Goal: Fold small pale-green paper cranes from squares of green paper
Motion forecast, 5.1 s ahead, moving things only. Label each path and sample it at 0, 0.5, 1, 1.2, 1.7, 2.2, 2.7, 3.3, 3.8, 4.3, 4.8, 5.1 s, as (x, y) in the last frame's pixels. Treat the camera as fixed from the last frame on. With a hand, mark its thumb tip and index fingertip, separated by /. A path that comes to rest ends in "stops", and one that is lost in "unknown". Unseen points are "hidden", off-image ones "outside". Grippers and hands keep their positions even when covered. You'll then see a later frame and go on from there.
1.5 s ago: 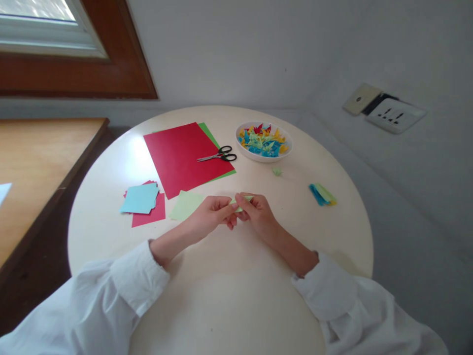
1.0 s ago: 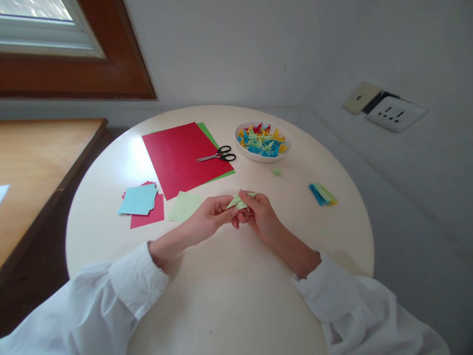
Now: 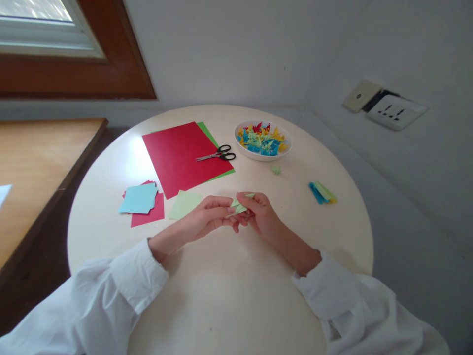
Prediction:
pale-green paper crane in progress: (239, 205) (237, 208) (231, 197) stops
left hand: (239, 210)/(244, 218) (239, 205)/(240, 221) (231, 192)/(233, 197) (230, 193)/(232, 192) (229, 191)/(226, 189) (231, 193)/(224, 193) (233, 195)/(230, 191) (235, 196)/(229, 192) (234, 196)/(229, 194) (233, 197)/(229, 195) (234, 197)/(223, 192) (234, 196)/(232, 197)
right hand: (234, 196)/(240, 214) (233, 195)/(238, 213) (234, 193)/(232, 196) (235, 194)/(231, 194) (235, 195)/(232, 195) (232, 197)/(230, 200) (234, 196)/(233, 199) (234, 195)/(234, 196) (233, 196)/(234, 196) (231, 197)/(234, 198) (229, 199)/(240, 195) (230, 199)/(240, 194)

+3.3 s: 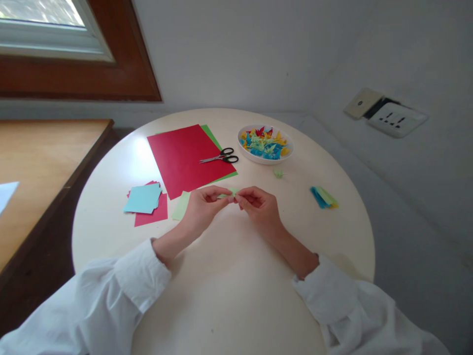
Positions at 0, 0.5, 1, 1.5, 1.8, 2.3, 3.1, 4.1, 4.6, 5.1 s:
left hand: (238, 198)/(232, 195) (237, 198)/(232, 196) (237, 199)/(232, 198) (237, 199)/(226, 195) (237, 199)/(235, 199) (234, 199)/(229, 208) (239, 203)/(236, 203) (229, 196)/(224, 195) (232, 200)/(231, 198) (241, 199)/(234, 197)
right hand: (237, 197)/(237, 199) (236, 198)/(237, 199) (234, 200)/(237, 201) (232, 201)/(243, 198) (233, 201)/(243, 197) (231, 202)/(237, 190) (237, 195)/(242, 187) (237, 197)/(243, 194) (234, 204)/(232, 204) (233, 201)/(235, 205)

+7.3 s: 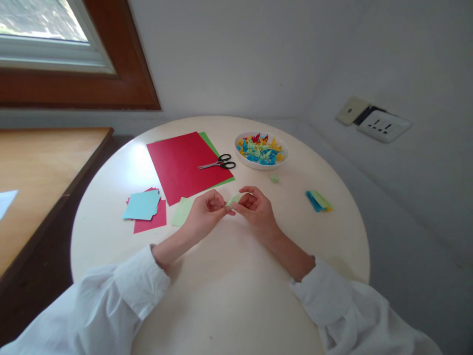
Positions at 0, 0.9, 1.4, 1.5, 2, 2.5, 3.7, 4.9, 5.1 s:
pale-green paper crane in progress: (234, 200) (234, 218) (237, 211) (237, 211) (238, 212) (242, 211) (237, 211) (230, 198) (231, 199)
left hand: (233, 208)/(222, 207) (239, 215)/(239, 214) (241, 215)/(238, 228) (241, 215)/(240, 227) (240, 215)/(237, 231) (241, 218)/(238, 229) (241, 214)/(238, 228) (235, 204)/(239, 208) (233, 205)/(238, 212)
right hand: (231, 204)/(240, 193) (231, 203)/(238, 220) (234, 200)/(238, 222) (232, 201)/(239, 224) (232, 202)/(236, 225) (228, 206)/(243, 225) (236, 198)/(238, 222) (232, 201)/(234, 201) (231, 203)/(233, 202)

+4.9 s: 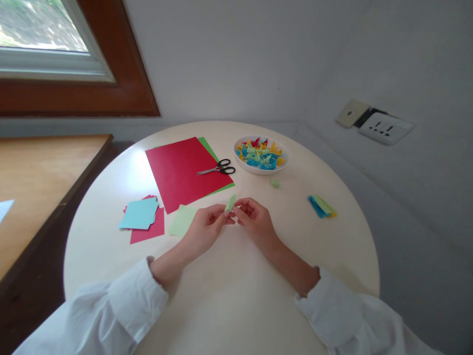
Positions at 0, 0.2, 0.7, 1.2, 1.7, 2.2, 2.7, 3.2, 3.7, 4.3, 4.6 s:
left hand: (235, 212)/(239, 215) (234, 213)/(239, 220) (231, 215)/(236, 223) (230, 216)/(229, 229) (229, 211)/(233, 217) stops

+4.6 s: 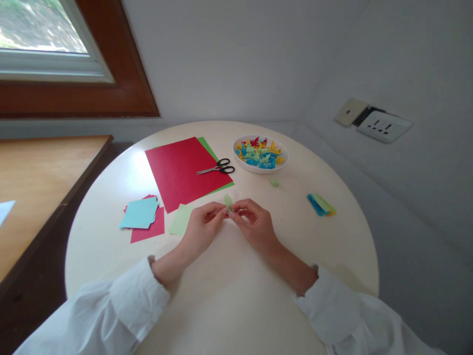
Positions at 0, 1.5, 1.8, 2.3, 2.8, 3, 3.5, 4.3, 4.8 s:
left hand: (230, 209)/(231, 215) (227, 208)/(227, 210) (229, 208)/(222, 208) (229, 214)/(224, 214) (231, 206)/(223, 214) (230, 205)/(223, 213) (227, 204)/(224, 210) (232, 206)/(226, 212) (232, 205)/(219, 217)
right hand: (231, 213)/(230, 211) (230, 213)/(230, 210) (229, 212)/(232, 209) (227, 216)/(235, 212) (224, 215)/(229, 214) (222, 217)/(225, 223) (222, 221)/(225, 223) (223, 219)/(228, 228) (223, 218)/(227, 229)

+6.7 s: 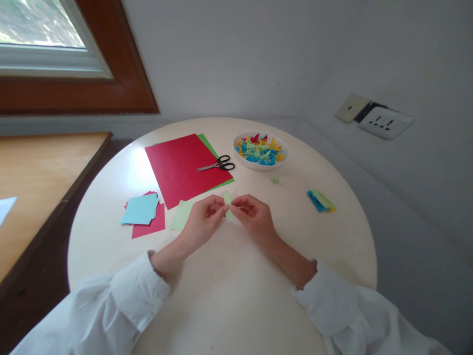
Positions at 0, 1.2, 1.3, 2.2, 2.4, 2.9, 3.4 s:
left hand: (232, 206)/(226, 211) (231, 212)/(229, 201) (231, 211)/(230, 201) (225, 211)/(227, 212) (226, 211)/(227, 212) (231, 207)/(227, 215) (230, 209)/(224, 203)

